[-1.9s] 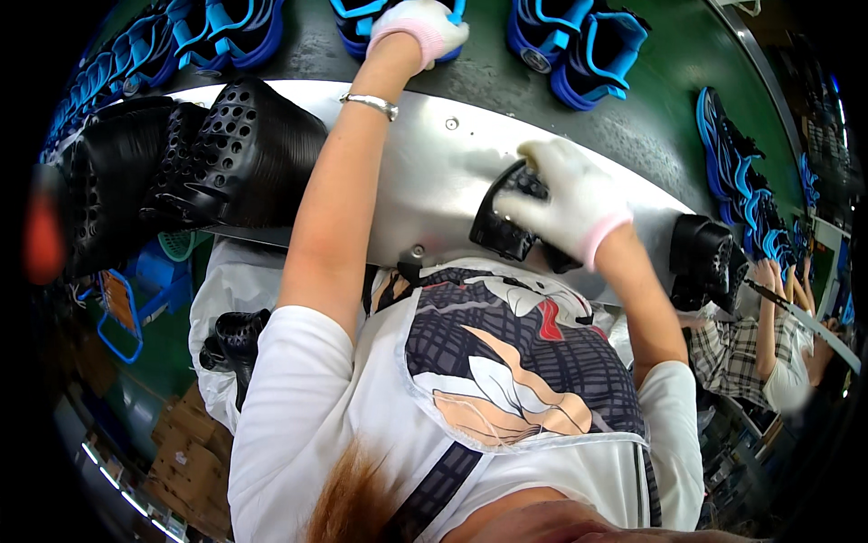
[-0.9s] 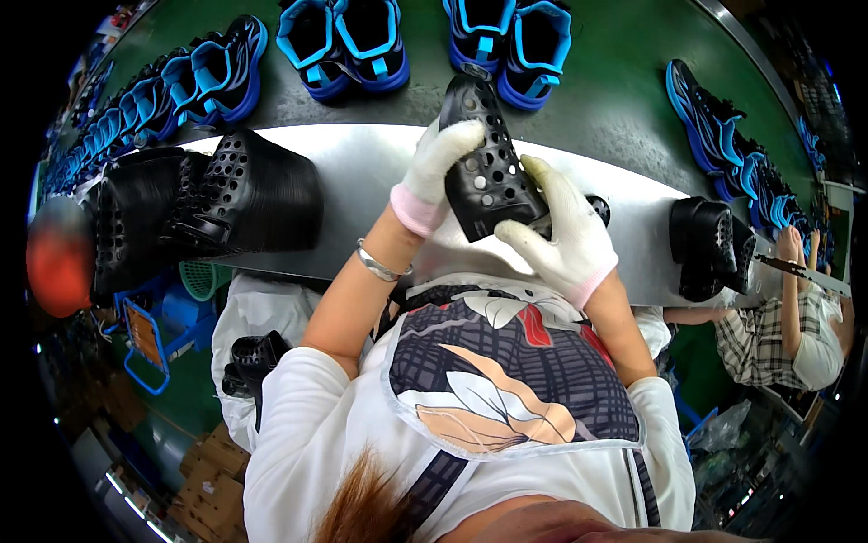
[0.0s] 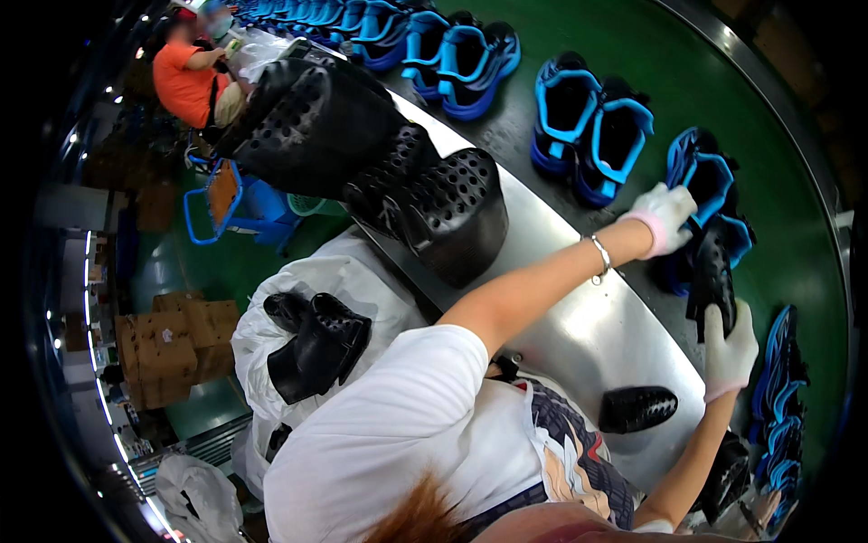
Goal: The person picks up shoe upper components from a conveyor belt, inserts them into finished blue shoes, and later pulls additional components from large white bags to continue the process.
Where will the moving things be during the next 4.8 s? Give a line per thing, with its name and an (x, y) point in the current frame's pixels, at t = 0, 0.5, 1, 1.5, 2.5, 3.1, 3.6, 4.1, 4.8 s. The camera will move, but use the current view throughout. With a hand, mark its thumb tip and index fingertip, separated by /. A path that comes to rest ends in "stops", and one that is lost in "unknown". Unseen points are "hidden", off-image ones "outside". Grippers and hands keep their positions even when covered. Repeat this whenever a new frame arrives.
black perforated shoe insert: (712, 282) (699, 219) hidden hidden hidden hidden hidden hidden hidden
black perforated shoe insert: (637, 409) (637, 409) (637, 409) (637, 409) (642, 391) (635, 354) (662, 306) (709, 243) hidden
blue and black sneaker: (700, 179) (681, 172) (668, 173) (662, 167) (637, 166) stops
blue and black sneaker: (732, 242) (732, 242) (732, 242) (732, 242) (732, 242) (732, 242) (732, 242) (691, 196) (673, 201)
left hand: (686, 229)/(684, 210) (678, 243)/(675, 227) (661, 248)/(653, 242) (660, 239)/(655, 226) (636, 285)/(652, 264) (659, 311)/(665, 338) (669, 281)/(677, 276) (681, 247)/(684, 235) (674, 271)/(655, 259)
right hand: (712, 308)/(725, 299) (713, 221)/(730, 226) (674, 192)/(680, 190) (666, 189)/(676, 177) (614, 409)/(643, 401) (617, 417)/(654, 381) (646, 350)/(666, 361) (722, 255)/(735, 271) (678, 205)/(675, 206)

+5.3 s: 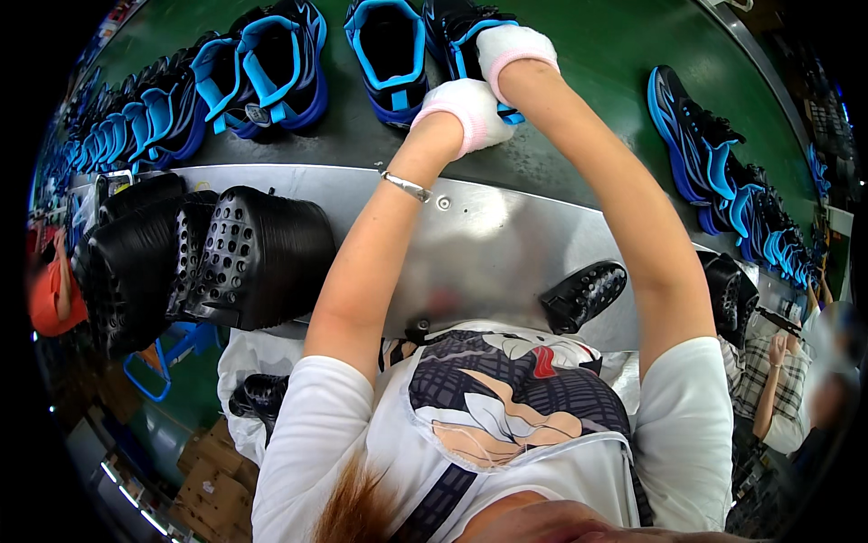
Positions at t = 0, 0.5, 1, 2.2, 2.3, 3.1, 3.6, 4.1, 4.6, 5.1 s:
blue and black sneaker: (472, 54) (454, 40) (441, 58) (395, 86) (395, 86) (395, 86) (395, 86) (395, 86) (395, 86) hidden
blue chair with wooden seat: hidden hidden hidden hidden hidden (420, 477) (420, 477) (420, 477) (420, 477) (441, 469)
left hand: (512, 125)/(489, 124) (497, 65)/(455, 74) (447, 95)/(437, 54) (411, 284)/(419, 251) (417, 290)/(421, 252) (413, 283)/(416, 247) (418, 282)/(420, 247) (418, 264)/(416, 239) (423, 408)/(415, 394) (397, 479)/(385, 482)
right hand: (500, 70)/(496, 60) (588, 116)/(582, 105) (577, 283)/(584, 260) (657, 100)/(666, 89) (664, 109)/(670, 98) (640, 111)/(638, 96) unknown

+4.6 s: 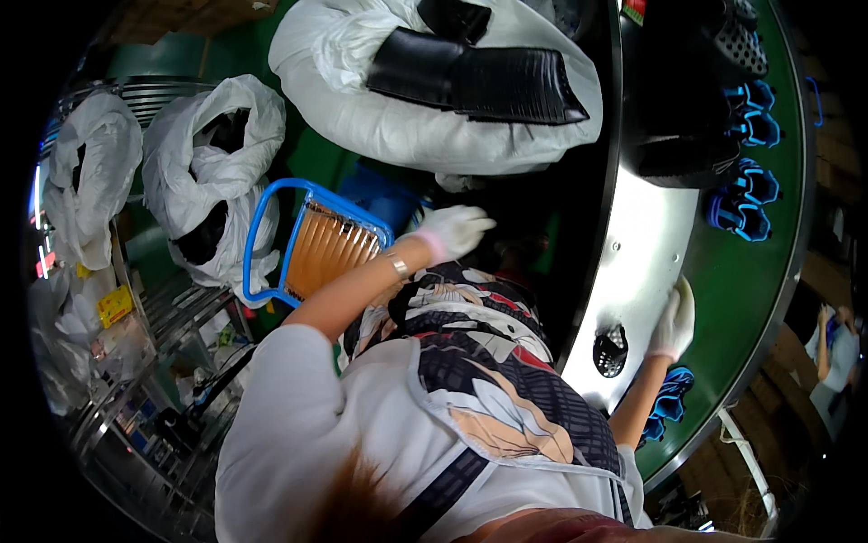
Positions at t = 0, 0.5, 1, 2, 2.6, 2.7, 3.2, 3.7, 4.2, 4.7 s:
small stack of black inserts: (454, 19) (446, 14) (454, 19) (684, 403) (637, 358) (643, 350) (634, 320) (637, 346) hidden hidden
blue chair with wooden seat: (330, 251) (328, 255) (324, 263) (289, 267) (289, 267) (289, 267) (289, 267) (308, 295) stops
left hand: (475, 235)/(488, 224) (284, 199)/(273, 184) (262, 220)/(259, 216) (340, 218)/(341, 208) (427, 200)/(432, 184) (447, 211)/(452, 194) (494, 235)/(499, 218) (356, 294)/(355, 286) (267, 256)/(244, 247) (253, 279)/(255, 286)
right hand: (674, 291)/(680, 280) (483, 30)/(469, 1) (475, 23)/outside (678, 419)/(703, 415) (644, 372)/(651, 380) (652, 361)/(656, 369) (643, 316)/(650, 323) (653, 339)/(677, 333) (574, 291)/(586, 277) (566, 260)/(576, 244)

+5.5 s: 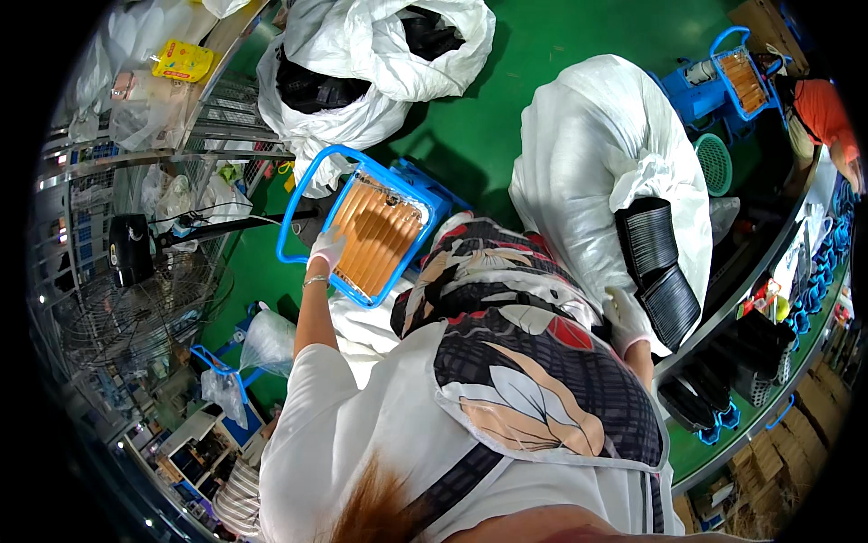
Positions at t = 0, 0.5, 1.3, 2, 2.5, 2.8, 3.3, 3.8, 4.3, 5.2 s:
blue chair with wooden seat: (373, 233) (369, 225) (341, 213) (341, 213) (341, 213) (341, 213) (341, 213) (341, 213) hidden hidden
white woven sack of inserts: (400, 43) (400, 43) (400, 43) (414, 39) (356, 23) (315, 36) outside outside outside outside
left hand: (343, 236)/(336, 224) (335, 207)/(316, 189) (363, 97)/(355, 88) (345, 60)/(344, 54) (258, 30)/(267, 46) (123, 119)/(136, 114) (140, 39)/(129, 24) outside outside outside
right hand: (606, 302)/(608, 290) (586, 221)/(587, 214) (525, 114)/(531, 120) (512, 118)/(517, 127) (460, 32)/(468, 12) (403, 38)/(407, 8) outside unknown

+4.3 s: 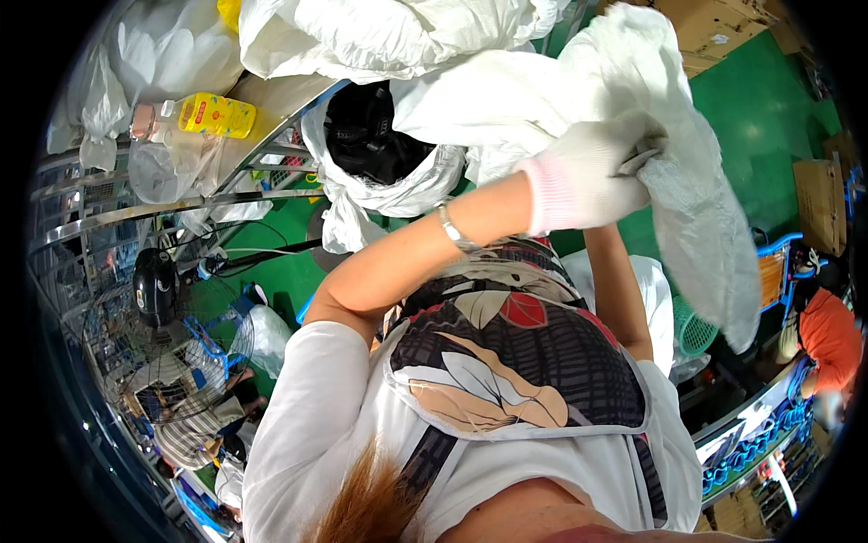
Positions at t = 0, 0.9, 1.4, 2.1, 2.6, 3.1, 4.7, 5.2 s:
white woven sack of inserts: (583, 115) (530, 163) (591, 196) (613, 220) (715, 455) (710, 351) (660, 396) (669, 513)
left hand: (634, 183)/(648, 137) (517, 191)/(528, 164) (463, 122)/(478, 102) (588, 43)/outside unknown
right hand: (576, 137)/(587, 115) (578, 137)/(579, 116) (575, 273)/(574, 267) (655, 233)/(648, 208) unknown

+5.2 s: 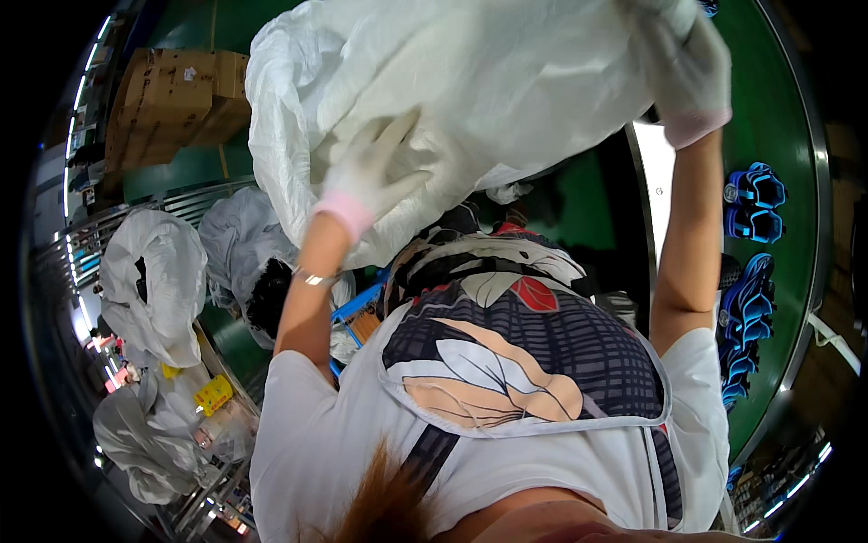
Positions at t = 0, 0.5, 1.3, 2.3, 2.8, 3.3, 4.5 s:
white woven sack of inserts: (448, 109) (418, 127) (419, 142) (430, 94) (430, 94) (430, 94) (444, 132)
thick stack of black inserts: hidden hidden hidden (422, 98) (385, 126) (592, 136) hidden
left hand: (414, 167)/(410, 114) (449, 217)/(453, 196) (421, 126)/(424, 92) (437, 106)/(413, 79) (357, 141)/(367, 102) (436, 104)/(455, 71) (510, 132)/(485, 87)
right hand: (625, 8)/outside outside (432, 90)/(439, 65) (438, 91)/(443, 75) (409, 168)/(398, 86) (597, 167)/(633, 127) (721, 250)/(726, 236)

